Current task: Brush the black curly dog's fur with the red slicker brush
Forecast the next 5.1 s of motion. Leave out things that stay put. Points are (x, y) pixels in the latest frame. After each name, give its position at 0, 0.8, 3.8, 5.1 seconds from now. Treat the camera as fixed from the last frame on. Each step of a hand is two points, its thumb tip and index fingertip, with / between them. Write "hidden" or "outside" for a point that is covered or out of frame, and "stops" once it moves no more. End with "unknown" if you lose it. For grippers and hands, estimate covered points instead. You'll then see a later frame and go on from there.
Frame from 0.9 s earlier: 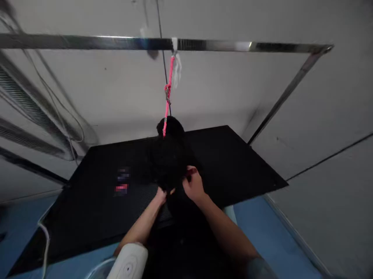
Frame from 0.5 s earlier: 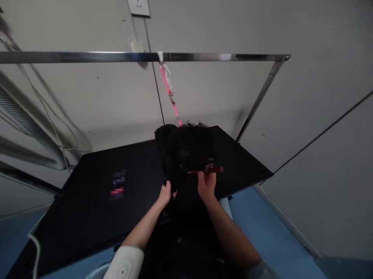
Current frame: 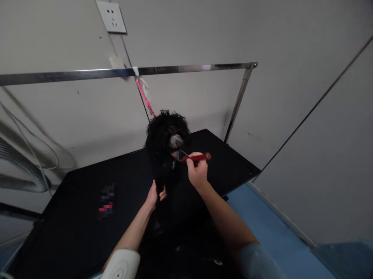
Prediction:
red slicker brush: (191, 157) (178, 152) (168, 216) (174, 201)
black curly dog: (166, 146) (155, 149) (177, 149) hidden
left hand: (156, 178)/(164, 189) (157, 176)/(159, 186) (154, 174)/(157, 174) unknown
right hand: (180, 166)/(181, 163) (171, 158)/(171, 155) (163, 221)/(164, 223) (179, 188)/(178, 188)

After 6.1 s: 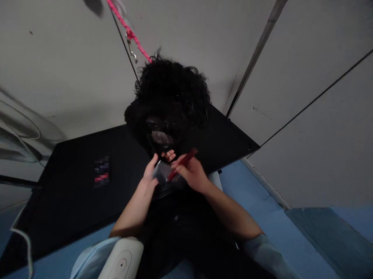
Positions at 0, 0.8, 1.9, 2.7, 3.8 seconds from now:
red slicker brush: (174, 170) (166, 174) (163, 166) (170, 161) (163, 173)
black curly dog: (168, 112) hidden (164, 119) (170, 117) (166, 107)
right hand: (178, 161)/(180, 159) (169, 167)/(171, 164) (172, 158)/(171, 157) (184, 147)/(182, 147) (171, 159)/(172, 161)

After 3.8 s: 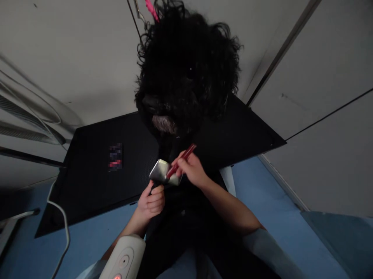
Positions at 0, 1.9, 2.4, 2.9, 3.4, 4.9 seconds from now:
red slicker brush: (174, 167) (171, 116) (178, 111) (164, 111) (145, 136) (181, 132)
black curly dog: (181, 89) (187, 97) (191, 109) (193, 102) (189, 103) (182, 96)
left hand: (153, 181)/(152, 194) (157, 117)/(162, 121) (171, 149)/(166, 153) (173, 149)/(166, 157) (174, 145)/(173, 149) (146, 151)/(142, 164)
right hand: (183, 152)/(184, 154) (182, 114)/(184, 113) (176, 109)/(178, 107) (163, 112)/(166, 112) (153, 124)/(156, 120) (186, 132)/(188, 133)

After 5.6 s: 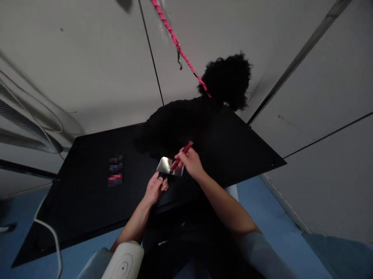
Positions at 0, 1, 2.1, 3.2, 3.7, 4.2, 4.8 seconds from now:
red slicker brush: (175, 162) (172, 168) (166, 176) (201, 141) (171, 174) (162, 143) (167, 190)
black curly dog: (189, 120) hidden hidden (185, 118) (186, 117) (187, 116) (182, 119)
right hand: (180, 151)/(182, 151) (172, 156)/(177, 154) (162, 169)/(163, 161) (211, 143)/(211, 143) (170, 171)/(166, 171) (156, 162)/(153, 163) (167, 192)/(163, 189)

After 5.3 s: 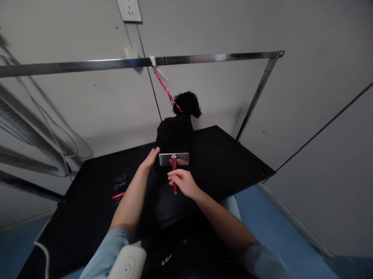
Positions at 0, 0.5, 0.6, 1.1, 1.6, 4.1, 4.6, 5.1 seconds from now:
red slicker brush: (174, 167) (167, 198) (167, 177) (170, 168) (169, 181) (171, 182) (169, 170) (178, 171)
right hand: (170, 188)/(168, 187) (168, 191)/(164, 191) (168, 188)/(163, 186) (169, 185)/(164, 184) (169, 183)/(168, 182) (166, 178)/(167, 182) (167, 179)/(167, 180) (176, 181)/(176, 184)

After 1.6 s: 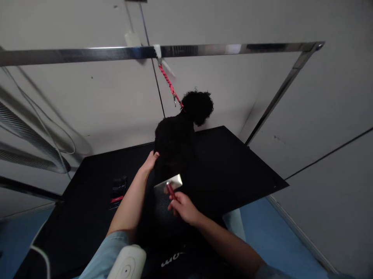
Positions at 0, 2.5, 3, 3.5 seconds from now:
red slicker brush: (171, 190) (173, 192) (172, 179) (182, 180)
left hand: (158, 150)/(163, 147) (160, 153)/(162, 150) (157, 157)/(162, 153) (164, 159)/(169, 155)
right hand: (171, 193)/(170, 191) (168, 188)/(169, 192) (169, 189)/(170, 190) (179, 191)/(179, 194)

